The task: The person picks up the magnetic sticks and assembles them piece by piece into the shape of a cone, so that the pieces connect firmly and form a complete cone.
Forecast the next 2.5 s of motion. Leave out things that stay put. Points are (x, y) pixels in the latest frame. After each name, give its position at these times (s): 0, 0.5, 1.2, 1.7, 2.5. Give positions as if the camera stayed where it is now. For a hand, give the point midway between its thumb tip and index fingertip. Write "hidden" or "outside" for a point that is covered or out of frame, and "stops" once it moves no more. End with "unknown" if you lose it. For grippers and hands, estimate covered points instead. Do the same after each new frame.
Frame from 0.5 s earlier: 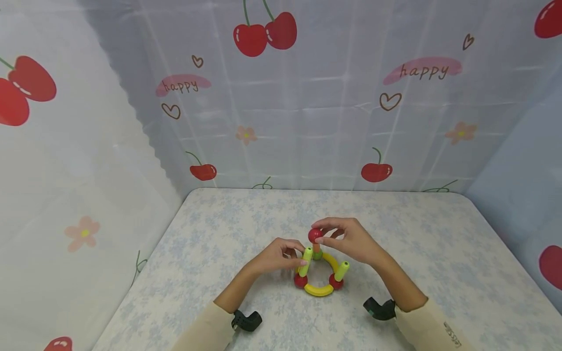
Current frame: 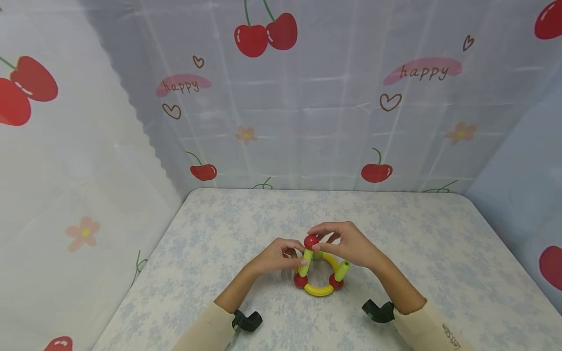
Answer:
light green magnetic stick: (342, 271) (342, 271) (339, 269) (333, 266) (329, 266)
right hand: (314, 242) (328, 237) (341, 270) (332, 267) (328, 266)

